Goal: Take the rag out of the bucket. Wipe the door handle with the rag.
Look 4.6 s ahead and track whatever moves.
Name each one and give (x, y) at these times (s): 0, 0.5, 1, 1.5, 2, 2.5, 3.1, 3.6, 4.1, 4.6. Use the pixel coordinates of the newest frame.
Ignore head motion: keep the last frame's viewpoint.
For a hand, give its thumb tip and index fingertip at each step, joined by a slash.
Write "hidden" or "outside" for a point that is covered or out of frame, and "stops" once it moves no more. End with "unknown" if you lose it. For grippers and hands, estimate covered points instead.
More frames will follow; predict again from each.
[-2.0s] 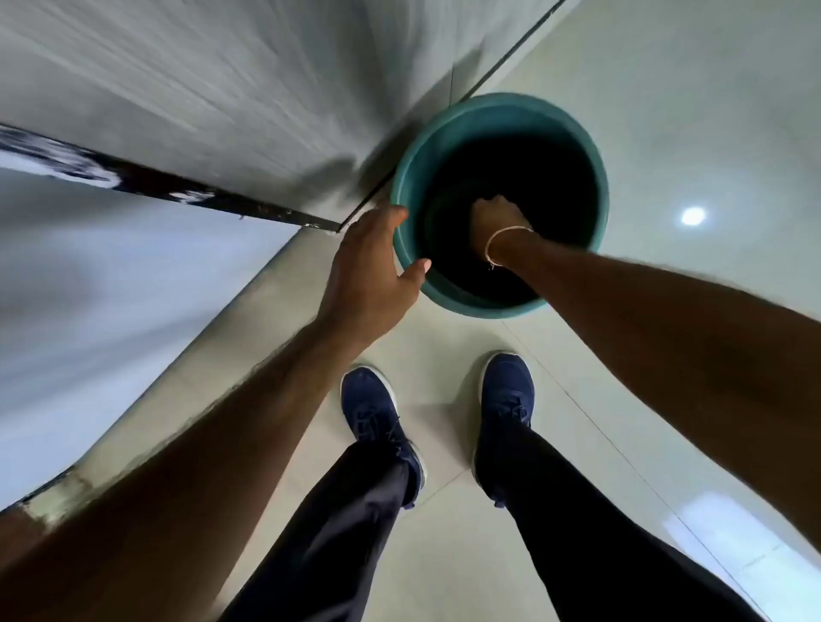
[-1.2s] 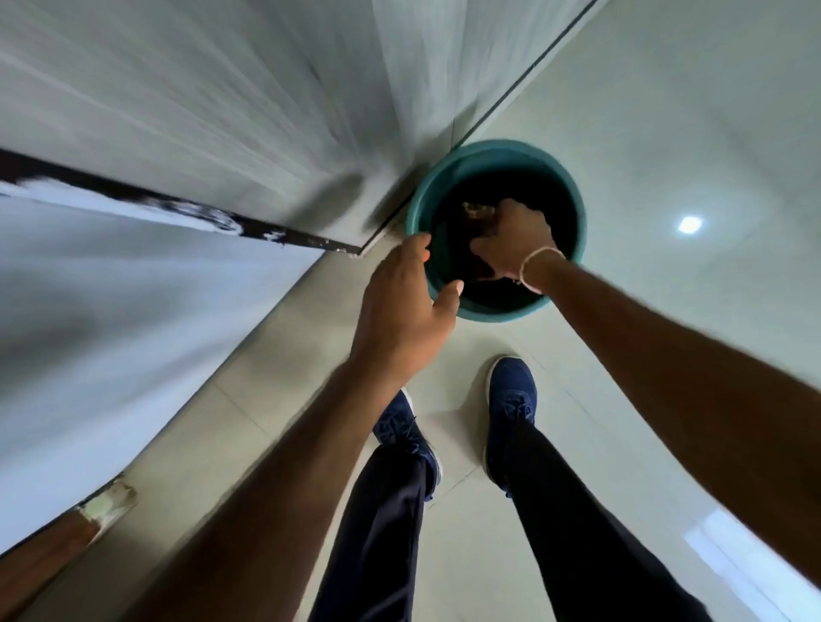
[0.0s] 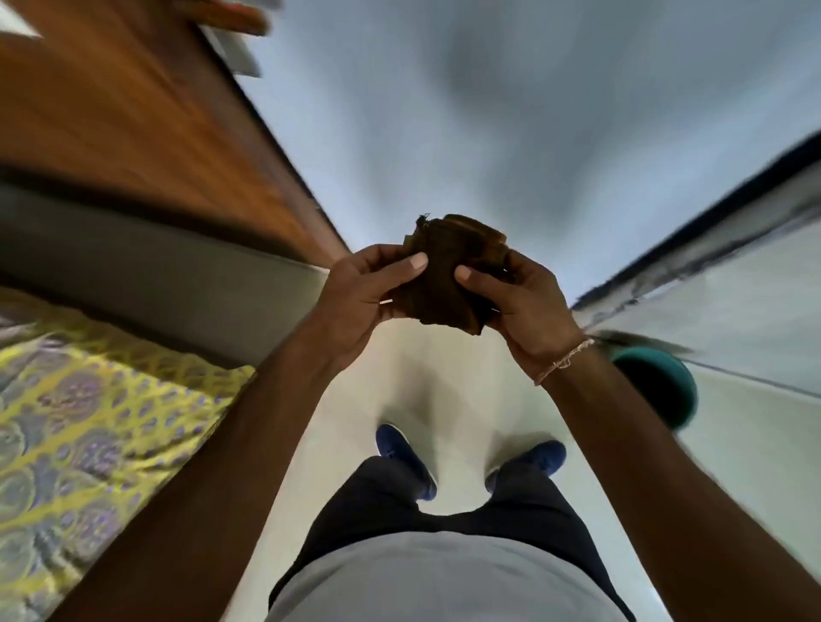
brown rag: (450, 272) (243, 181) (205, 111) (184, 61) outside outside outside outside outside (282, 93)
left hand: (423, 262)/(422, 257) (204, 181)/(206, 169) (169, 100)/(163, 94) (159, 46)/(166, 46) (127, 27)/outside (155, 56)/outside (168, 60)/outside (171, 63)/outside (173, 59)/outside (165, 61)/outside
right hand: (462, 278)/(464, 258) (248, 182)/(244, 168) (217, 113)/(212, 101) (183, 67)/(199, 53) outside outside outside outside (199, 4)/outside (291, 85)/(303, 91)

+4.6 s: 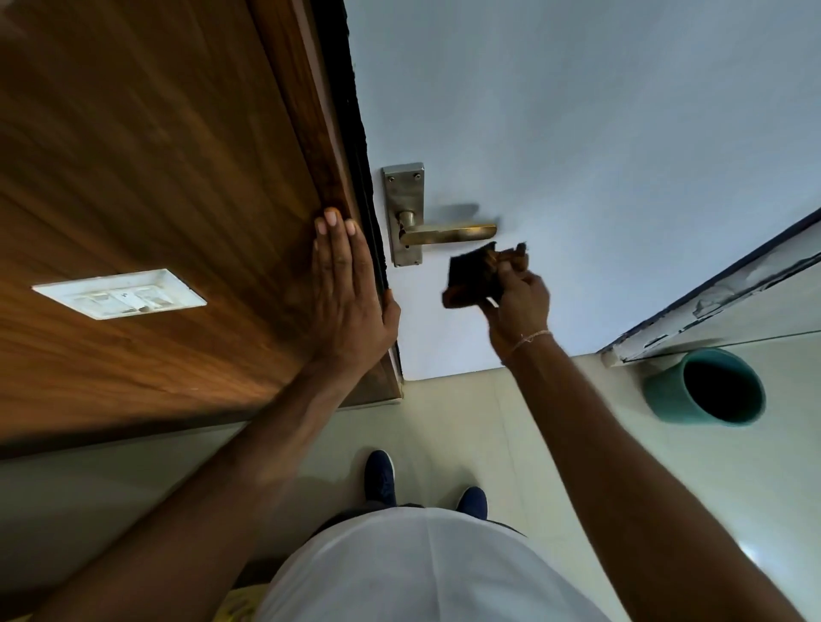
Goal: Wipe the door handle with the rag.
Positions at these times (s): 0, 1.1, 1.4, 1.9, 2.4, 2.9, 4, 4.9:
brown rag: (478, 276) (450, 244) (425, 246) (433, 243) (482, 238) (489, 227) (413, 230) (453, 231)
left hand: (385, 289)/(343, 223) (362, 295)/(340, 223) (366, 295)/(342, 224) (371, 294)/(341, 224) (366, 293)/(340, 224) (373, 294)/(343, 224) (356, 240)/(302, 190) (353, 242)/(300, 190)
right hand: (501, 267)/(496, 267) (440, 258)/(454, 235) (415, 264)/(427, 234) (423, 257)/(434, 229) (474, 255)/(480, 221) (482, 247)/(476, 212) (432, 235)/(418, 213) (468, 234)/(455, 210)

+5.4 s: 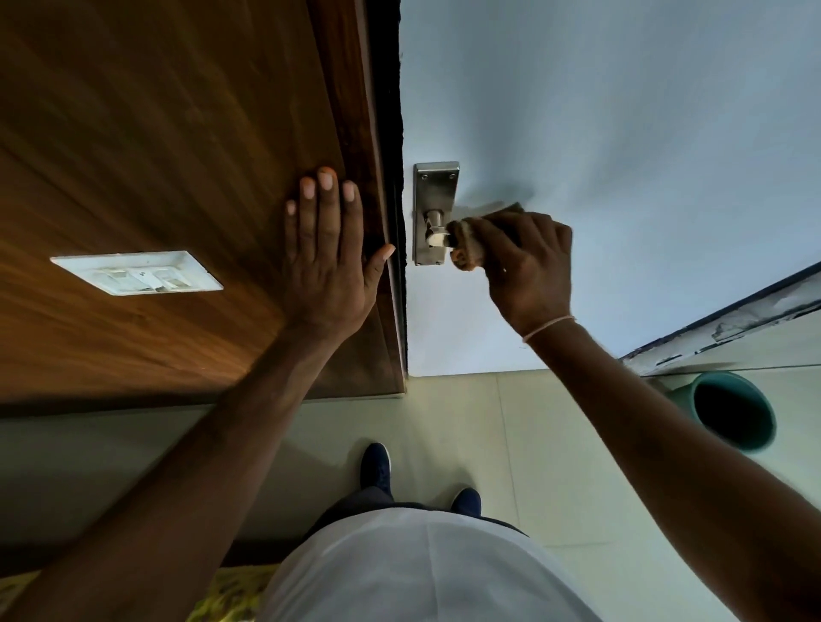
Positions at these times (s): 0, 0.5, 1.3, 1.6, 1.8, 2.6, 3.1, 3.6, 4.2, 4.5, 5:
brown rag: (477, 237) (429, 247) (443, 237) (478, 240) (498, 239) (449, 255) (461, 248) (504, 246) (509, 220) (452, 207) (415, 236)
right hand: (495, 241)/(482, 215) (449, 242)/(426, 234) (475, 251)/(469, 225) (494, 247)/(495, 224) (503, 249)/(511, 229) (443, 271)/(439, 241) (450, 254)/(451, 238) (489, 253)/(496, 233) (510, 245)/(515, 209) (462, 228)/(473, 195) (432, 243)/(428, 232)

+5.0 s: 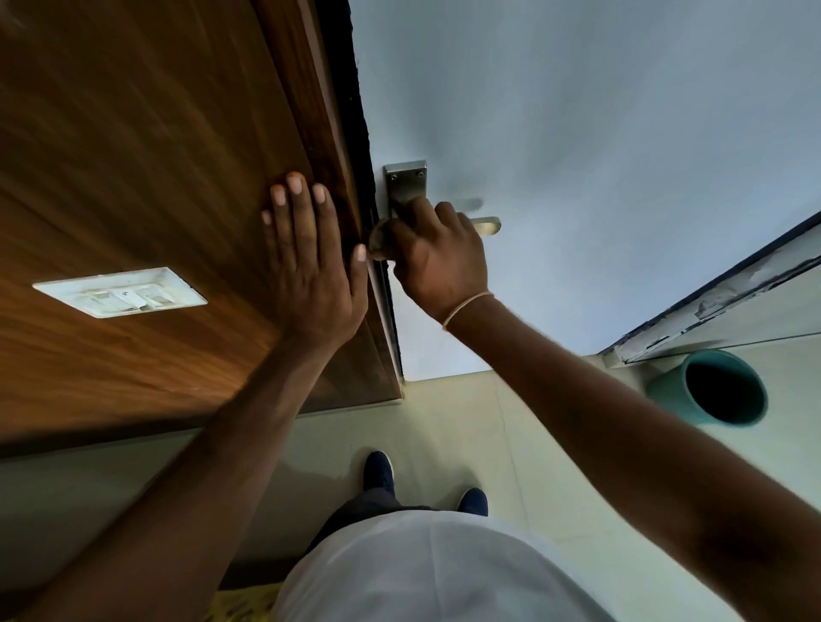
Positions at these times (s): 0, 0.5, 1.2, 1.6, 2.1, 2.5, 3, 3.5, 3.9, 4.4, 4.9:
brown rag: (390, 236) (391, 243) (405, 248) (420, 239) (502, 262) (404, 253) (496, 242) (414, 233) (483, 248) (433, 248) (508, 240)
left hand: (348, 240)/(299, 190) (346, 244)/(301, 191) (346, 244)/(302, 190) (347, 245)/(302, 191) (350, 245)/(303, 191) (347, 245)/(303, 190) (350, 245)/(304, 191) (348, 246)/(303, 191) (353, 247)/(305, 192) (354, 247)/(305, 191) (382, 254)/(323, 199)
right hand: (407, 242)/(403, 232) (401, 245)/(400, 244) (426, 245)/(410, 220) (456, 237)/(442, 219) (490, 267)/(515, 249) (410, 266)/(415, 234) (509, 251)/(507, 231) (418, 251)/(426, 221) (481, 263)/(490, 238) (440, 266)/(448, 239) (502, 260)/(524, 233)

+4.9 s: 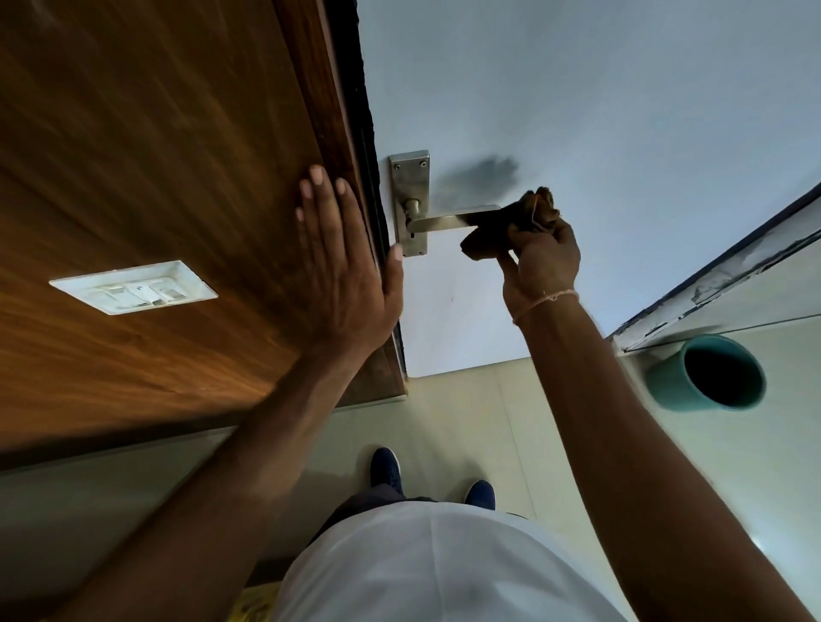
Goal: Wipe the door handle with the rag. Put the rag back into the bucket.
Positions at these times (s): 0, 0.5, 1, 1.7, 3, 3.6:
brown rag: (509, 224) (527, 275) (684, 366) outside (799, 364) (682, 369)
left hand: (390, 239)/(332, 187) (496, 252)/(495, 271) (670, 363)/(659, 338) outside (801, 344)/(796, 367) (708, 376)/(701, 366)
right hand: (504, 244)/(525, 218) (540, 290)/(532, 270) (698, 381)/(680, 349) outside (808, 370)/(805, 368) (690, 373)/(689, 377)

